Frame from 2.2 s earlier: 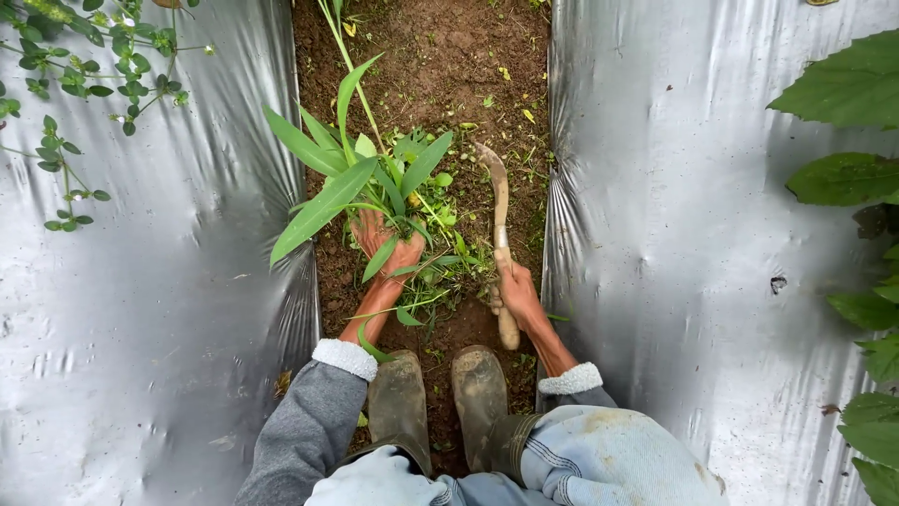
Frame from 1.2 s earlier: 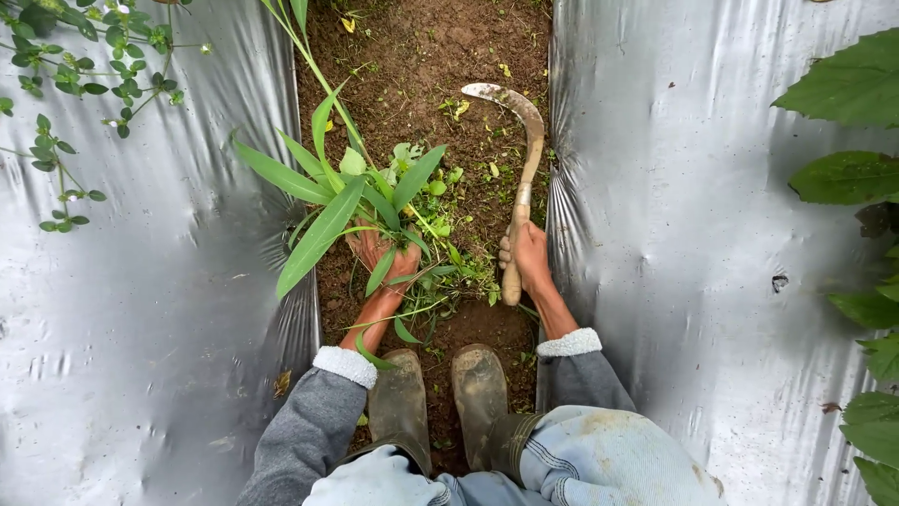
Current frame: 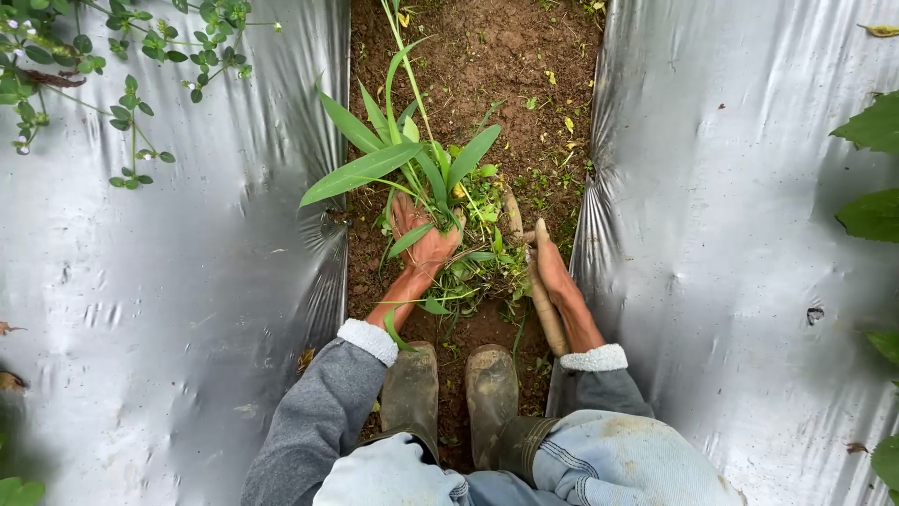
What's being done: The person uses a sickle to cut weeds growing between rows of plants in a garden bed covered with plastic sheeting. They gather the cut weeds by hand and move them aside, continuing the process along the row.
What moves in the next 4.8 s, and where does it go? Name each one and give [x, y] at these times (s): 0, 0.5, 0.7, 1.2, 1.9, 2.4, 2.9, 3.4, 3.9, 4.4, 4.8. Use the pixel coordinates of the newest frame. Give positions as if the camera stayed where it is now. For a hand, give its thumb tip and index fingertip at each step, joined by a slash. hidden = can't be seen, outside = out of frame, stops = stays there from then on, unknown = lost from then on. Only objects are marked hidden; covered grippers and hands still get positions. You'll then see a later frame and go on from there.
sickle with wooden handle: [524, 250] [514, 281] [512, 280] [517, 300] [516, 333] [542, 309] [629, 325] [700, 401] outside outside outside
bundle of cut weeds with long leaves: [442, 201] [458, 204] [446, 199] [444, 206] [460, 186] [498, 144] [617, 131] [751, 203] [771, 403] outside outside
left hand: [463, 213]/[418, 192] [476, 220]/[441, 189] [463, 214]/[421, 175] [473, 242]/[419, 225] [483, 214]/[421, 207] [520, 182]/[458, 164] [630, 161]/[586, 171] [768, 195]/[671, 124] [740, 431]/[649, 326] outside/[704, 499] outside
right hand: [535, 220]/[523, 235] [509, 262]/[515, 258] [509, 260]/[513, 247] [497, 279]/[505, 249] [503, 282]/[508, 262] [533, 244]/[536, 228] [645, 255]/[638, 245] [754, 305]/[730, 285] outside/[730, 476] outside outside

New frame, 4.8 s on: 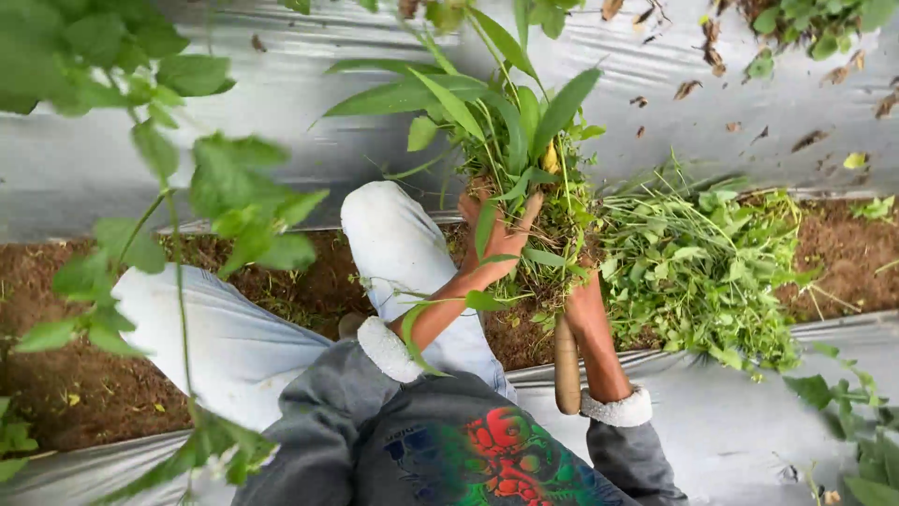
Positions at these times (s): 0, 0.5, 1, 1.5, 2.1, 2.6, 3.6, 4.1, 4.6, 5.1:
sickle with wooden handle: [565, 323] [599, 337] [620, 258] [406, 210] [155, 260] [56, 226] [10, 262] [51, 248] [10, 247] [18, 241]
bundle of cut weeds with long leaves: [523, 169] [612, 214] [536, 202] [536, 202] [536, 202] hidden hidden hidden hidden hidden
left hand: [534, 206]/[479, 187] [600, 244]/[568, 220] [508, 220]/[508, 237] [301, 253]/[307, 254] [93, 385]/[98, 369] [167, 382]/[166, 380] [139, 380]/[138, 378] [156, 395]/[152, 391] [126, 363]/[122, 360] [48, 279]/[38, 276]
right hand: [568, 267]/[562, 267] [589, 304]/[618, 301] [609, 253]/[616, 261] [390, 217]/[407, 213] [159, 277]/[169, 260] [75, 248]/[69, 227] [25, 271]/outside [74, 264]/[59, 248] [46, 278]/[47, 261] [46, 265]/[66, 258]

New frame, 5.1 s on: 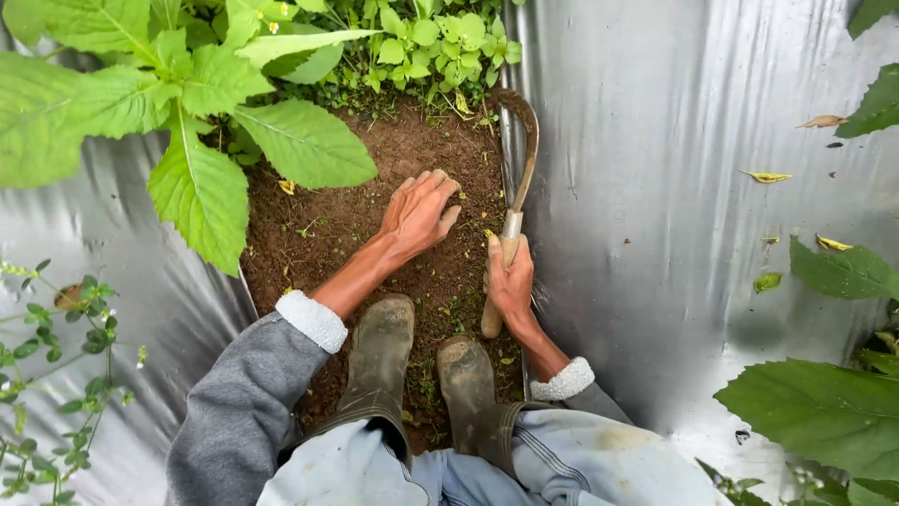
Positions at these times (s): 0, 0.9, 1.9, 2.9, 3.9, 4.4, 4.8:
sickle with wooden handle: [515, 211] [546, 198] [515, 178] [509, 141] [511, 97] [504, 131] [507, 141]
left hand: [455, 211]/[454, 192] [471, 89]/[524, 67] [425, 127]/[435, 120] [416, 202]/[428, 178] [415, 189]/[426, 167] [406, 188]/[415, 166] [406, 188]/[418, 163]
right hand: [489, 241]/[495, 252] [507, 226]/[510, 230] [494, 204]/[489, 224] [489, 168]/[485, 191] [494, 119]/[488, 143] [485, 155]/[482, 179] [492, 162]/[482, 186]

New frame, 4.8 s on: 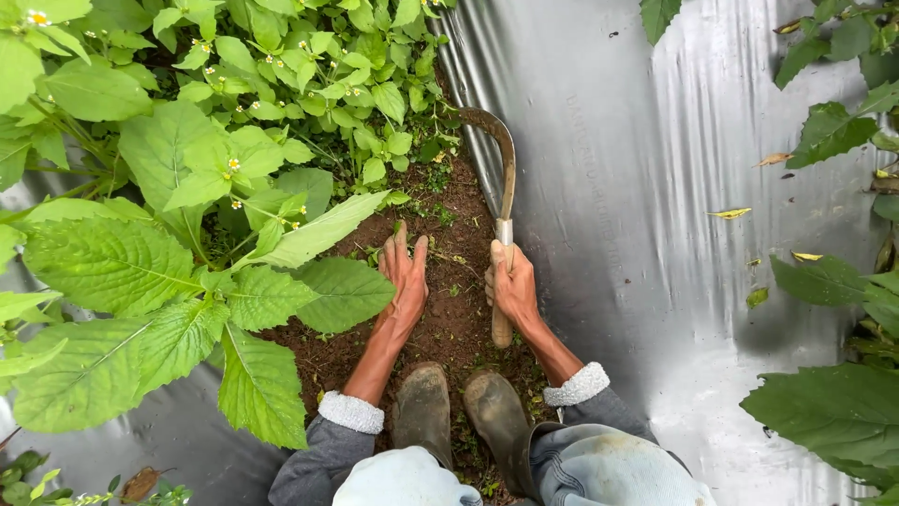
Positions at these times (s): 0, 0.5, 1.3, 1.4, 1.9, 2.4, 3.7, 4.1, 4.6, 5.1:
sickle with wooden handle: [504, 222] [513, 218] [511, 232] [505, 215] [508, 259] [499, 273] [533, 272] [521, 265] [545, 274] [533, 238]
left hand: [411, 269]/[417, 245] [427, 272]/[421, 249] [404, 301]/[414, 283] [403, 301]/[415, 282] [402, 300]/[413, 282] [403, 303]/[412, 284] [413, 290]/[423, 271] [423, 285]/[436, 274] [422, 262]/[440, 249] [436, 199]/[447, 192]
right hand: [495, 245]/[489, 266] [503, 242]/[495, 259] [501, 260]/[498, 278] [494, 240]/[496, 257] [498, 284]/[502, 302] [493, 299]/[494, 313] [523, 299]/[517, 317] [516, 292]/[513, 306] [536, 299]/[532, 319] [535, 284]/[530, 260]

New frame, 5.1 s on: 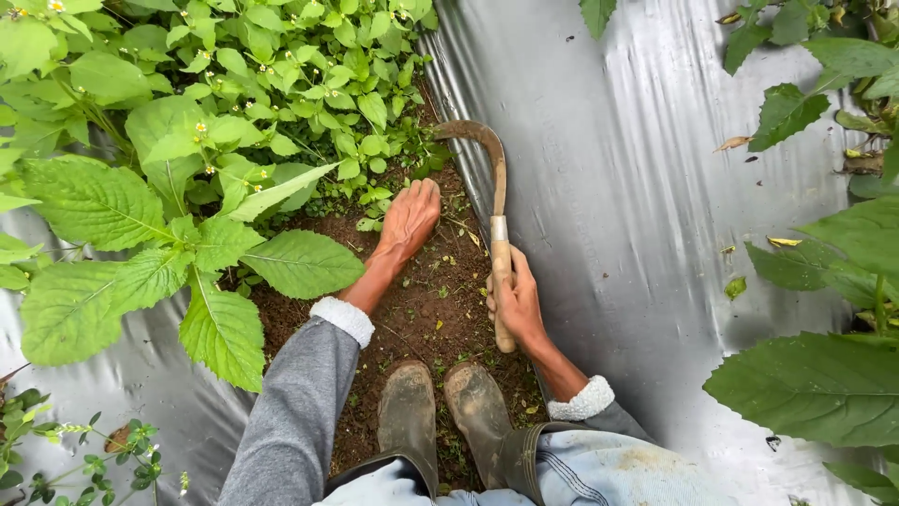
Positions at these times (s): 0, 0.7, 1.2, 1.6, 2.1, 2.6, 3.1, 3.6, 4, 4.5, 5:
sickle with wooden handle: [499, 222] [486, 230] [492, 220] [474, 207] [455, 160] [469, 175] [432, 219] [436, 234] [440, 242] [422, 281] [430, 246]
small clump of weed clippings: hidden hidden hidden hidden hidden [401, 176] [401, 176] [401, 176] [387, 196] [378, 211] [374, 211]
left hand: [420, 196]/[431, 190] [398, 250]/[409, 242] [385, 265]/[399, 242] [383, 271]/[395, 245] [394, 268]/[399, 251] [370, 270]/[372, 259] [323, 310]/[323, 306] [339, 320]/[346, 311] [336, 311]/[338, 323] [326, 306]/[329, 320] [330, 315]/[329, 308]
right hand: [500, 264]/[500, 245] [482, 271]/[488, 252] [485, 261]/[489, 242] [469, 248]/[469, 230] [463, 207]/[474, 198] [458, 214]/[448, 221] [422, 250]/[409, 255] [431, 266]/[418, 280] [433, 277]/[418, 286] [420, 314]/[408, 324] [414, 276]/[400, 282]

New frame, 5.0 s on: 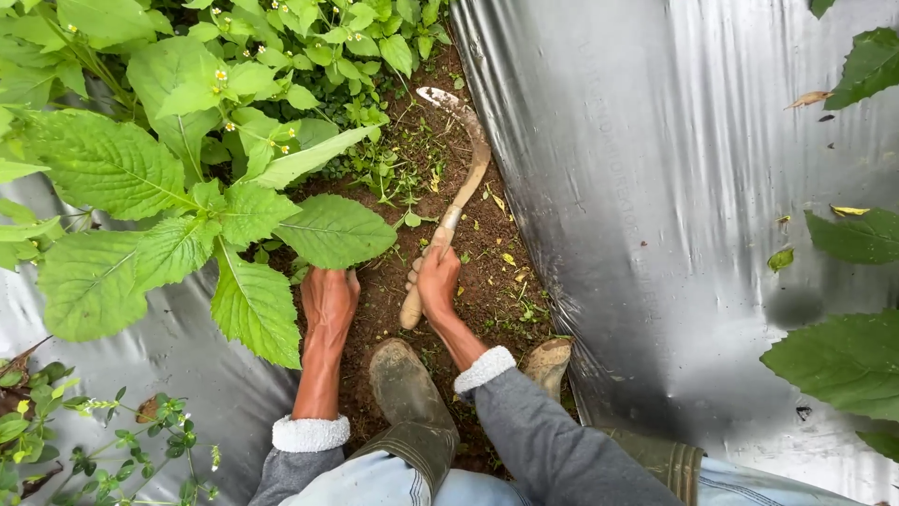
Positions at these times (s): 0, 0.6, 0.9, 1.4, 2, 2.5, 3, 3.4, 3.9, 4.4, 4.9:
sickle with wooden handle: [454, 212] [449, 221] [439, 238] [462, 207] [453, 227] [463, 227] [435, 266] [495, 197] [454, 230] [521, 144] [450, 195]
small clump of weed clippings: [396, 176] [381, 175] [384, 184] [391, 193] [386, 196] [397, 220] [397, 221] [397, 227] [418, 204] [434, 188] [434, 188]
left hand: [347, 283]/[345, 276] [361, 275]/[357, 275] [357, 280]/[353, 273] [369, 284]/[372, 268] [353, 266]/[355, 268] [352, 270]/[355, 278] [373, 262]/[369, 277] [380, 240]/[376, 238] [407, 214]/[407, 188] [416, 169]/[427, 145] [372, 247]/[370, 233]
right hand: [436, 244]/[422, 251] [449, 255]/[437, 268] [443, 268]/[434, 283] [462, 233]/[446, 247] [459, 257]/[451, 275] [464, 259]/[450, 275] [439, 298]/[432, 313] [476, 233]/[477, 245] [445, 257]/[437, 277] [537, 207]/[532, 207] [474, 238]/[453, 235]

